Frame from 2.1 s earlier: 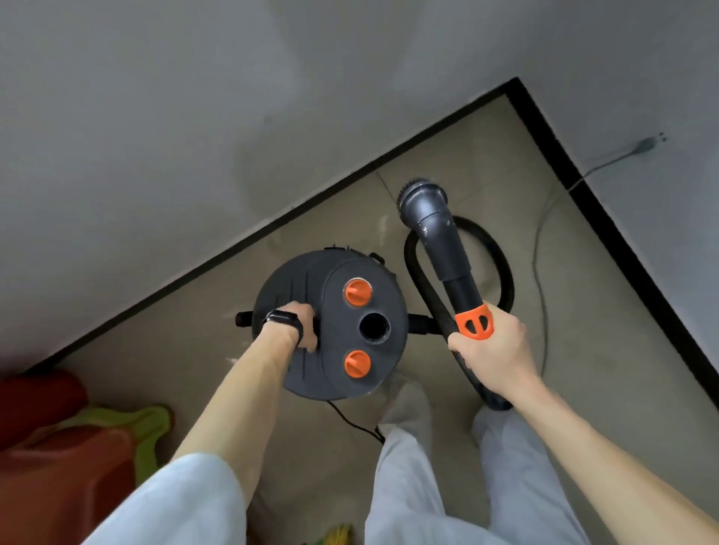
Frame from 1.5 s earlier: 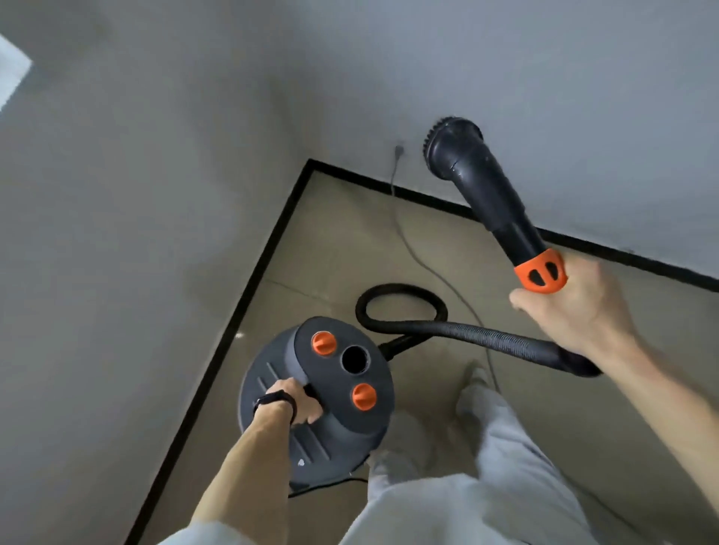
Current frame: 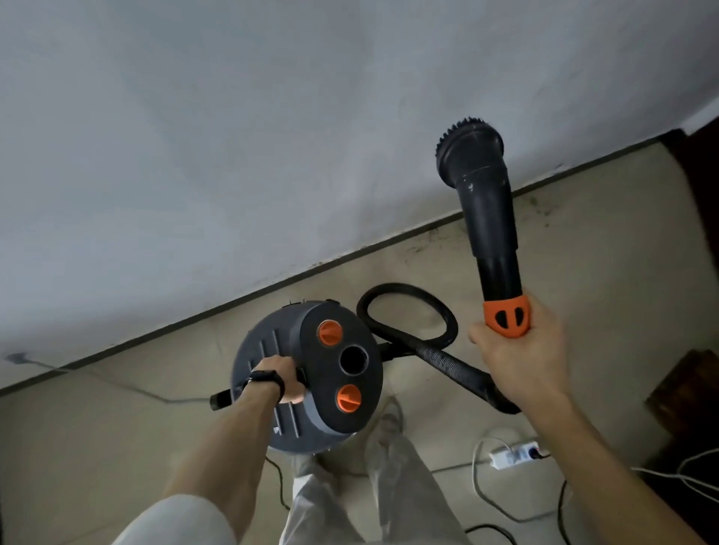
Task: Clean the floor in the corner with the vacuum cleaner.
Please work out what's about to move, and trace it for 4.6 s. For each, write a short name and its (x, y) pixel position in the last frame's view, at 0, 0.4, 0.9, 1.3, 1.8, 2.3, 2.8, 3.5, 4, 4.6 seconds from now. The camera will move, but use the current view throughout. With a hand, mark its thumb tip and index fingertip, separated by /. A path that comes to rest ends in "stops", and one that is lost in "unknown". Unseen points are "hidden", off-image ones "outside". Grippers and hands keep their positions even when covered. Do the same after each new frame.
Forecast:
gray canister vacuum cleaner body: (309, 375) (317, 372) (350, 341) stops
black vacuum hose with brush nozzle: (504, 303) (451, 319) (514, 277) (655, 261) (616, 253) (591, 224) (591, 213) (498, 281) (462, 274) (449, 278)
left hand: (298, 389)/(292, 384) (297, 377)/(296, 376) (319, 355)/(317, 331) (517, 315)/(503, 291) (580, 324)/(543, 306) (601, 271)/(562, 271) (634, 236)/(590, 255) (524, 293)/(511, 305) (438, 292)/(427, 288) (410, 294)/(398, 293)
right hand: (471, 325)/(497, 331) (429, 341)/(442, 342) (465, 292)/(487, 291) (697, 209)/outside (625, 208)/(626, 218) (581, 202)/(580, 218) (570, 198)/(569, 212) (478, 269)/(483, 273) (458, 281)/(459, 279) (447, 283)/(449, 281)

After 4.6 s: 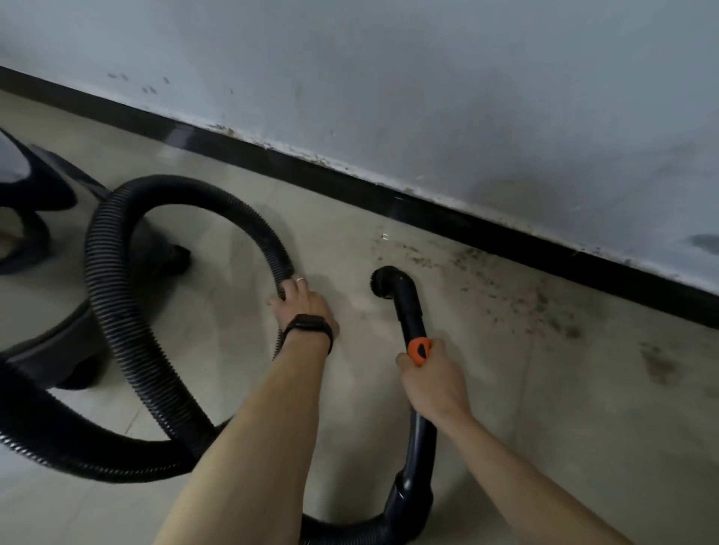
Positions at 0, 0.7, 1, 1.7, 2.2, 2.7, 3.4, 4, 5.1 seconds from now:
black vacuum hose with brush nozzle: (419, 351) (398, 354) (377, 348) (353, 325) (355, 304) (330, 296) (363, 354) (358, 336) (346, 345)
left hand: (314, 308)/(304, 289) (377, 436)/(369, 443) (368, 412)/(355, 414) (339, 372)/(326, 371) (340, 336)/(332, 336) (321, 346)/(315, 349) (325, 400)/(311, 388) (341, 364)/(325, 366) (340, 371)/(308, 369)
right hand: (401, 355)/(410, 355) (389, 314)/(388, 335) (373, 302)/(373, 324) (349, 282)/(349, 293) (355, 261)/(359, 272) (322, 258)/(329, 266) (363, 324)/(369, 336) (362, 293)/(369, 305) (362, 299)/(360, 309)

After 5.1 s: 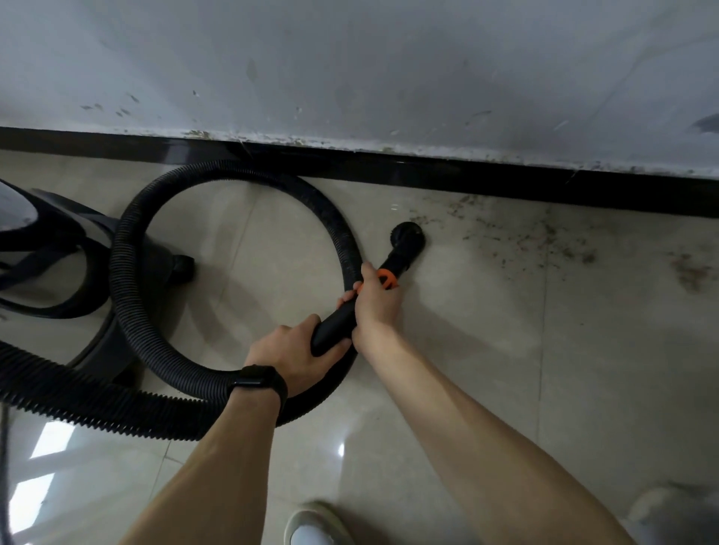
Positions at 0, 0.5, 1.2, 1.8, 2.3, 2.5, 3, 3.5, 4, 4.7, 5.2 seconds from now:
black vacuum hose with brush nozzle: (352, 312) (373, 302) (365, 268) (376, 323) (382, 306) (384, 296) (393, 278) (371, 269) (372, 296) (494, 375) (433, 349)
left hand: (348, 337)/(318, 341) (370, 324)/(339, 324) (359, 300)/(343, 299) (349, 350)/(333, 343) (362, 333)/(350, 326) (364, 324)/(354, 317) (374, 306)/(365, 296) (366, 300)/(358, 295) (356, 330)/(342, 326) (458, 391)/(452, 373) (400, 374)/(391, 360)
right hand: (360, 266)/(361, 277) (377, 256)/(380, 267) (363, 227)/(364, 237) (387, 285)/(385, 293) (391, 265)/(394, 274) (391, 255)/(392, 266) (397, 235)/(399, 246) (379, 225)/(388, 234) (387, 253)/(386, 268) (526, 338)/(522, 345) (459, 316)/(463, 317)

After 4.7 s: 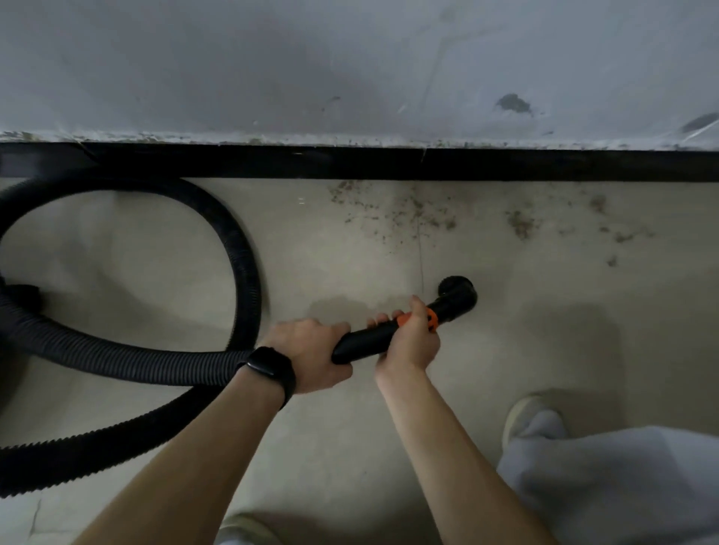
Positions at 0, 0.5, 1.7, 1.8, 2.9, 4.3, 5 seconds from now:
black vacuum hose with brush nozzle: (380, 337) (324, 327) (335, 322) (339, 315) (298, 280) (317, 297) (384, 284)
left hand: (349, 359)/(342, 344) (293, 357)/(283, 346) (303, 349)/(292, 339) (309, 343)/(298, 335) (277, 309)/(260, 303) (285, 327)/(275, 323) (354, 306)/(346, 295)
right hand: (402, 299)/(401, 306) (344, 291)/(349, 292) (353, 286)/(357, 286) (355, 279)/(359, 280) (302, 242)/(306, 245) (333, 267)/(329, 278) (389, 251)/(388, 263)

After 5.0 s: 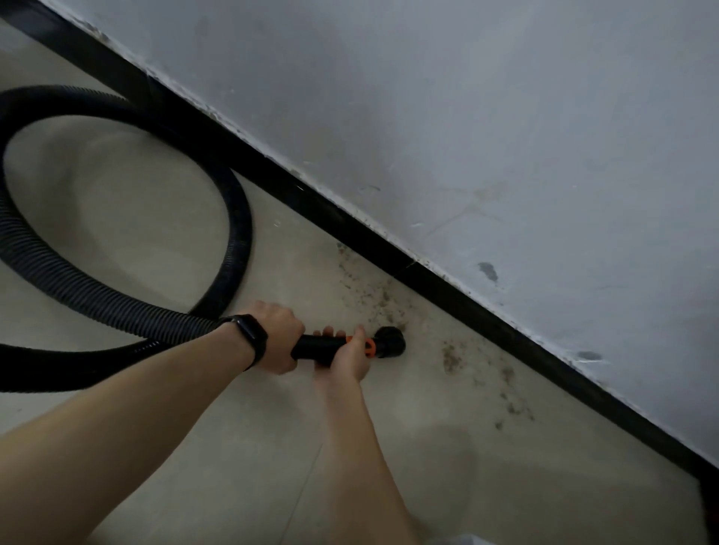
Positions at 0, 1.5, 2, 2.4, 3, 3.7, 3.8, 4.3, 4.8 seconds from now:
black vacuum hose with brush nozzle: (333, 347) (289, 304) (284, 282) (265, 286) (310, 353) (295, 322) (294, 317) (302, 297) (277, 304)
left hand: (298, 352)/(295, 338) (257, 315)/(250, 303) (250, 297)/(244, 283) (240, 305)/(224, 287) (277, 364)/(274, 345) (262, 340)/(256, 327) (266, 336)/(259, 323) (274, 314)/(266, 301) (242, 322)/(239, 305)
right hand: (351, 323)/(344, 331) (298, 279)/(304, 281) (293, 259)/(295, 262) (274, 259)/(276, 265) (333, 329)/(335, 337) (317, 297)/(323, 305) (318, 292)/(324, 300) (323, 272)/(328, 278) (301, 277)/(306, 288)

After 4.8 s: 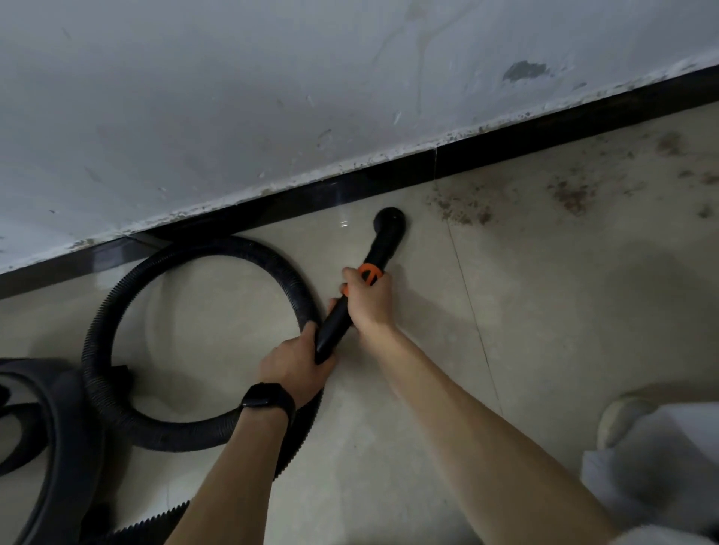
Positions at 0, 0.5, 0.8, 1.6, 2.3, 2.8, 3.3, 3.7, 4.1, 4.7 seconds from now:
black vacuum hose with brush nozzle: (346, 310) (426, 328) (439, 317) (406, 311) (385, 284) (407, 269) (362, 285) (397, 331) (432, 322) (430, 304)
left hand: (333, 349)/(319, 338) (405, 353)/(392, 337) (417, 343)/(403, 327) (389, 338)/(375, 328) (374, 319)/(363, 311) (395, 300)/(380, 290) (352, 316)/(340, 310) (390, 353)/(369, 348) (412, 348)/(399, 334) (416, 334)/(400, 324)
right hand: (345, 272)/(359, 274) (435, 290)/(445, 285) (446, 280)/(457, 276) (407, 274)/(413, 271) (388, 246)/(399, 246) (404, 232)/(411, 233) (356, 248)/(366, 250) (407, 291)/(414, 289) (439, 282)/(444, 278) (430, 262)/(434, 265)

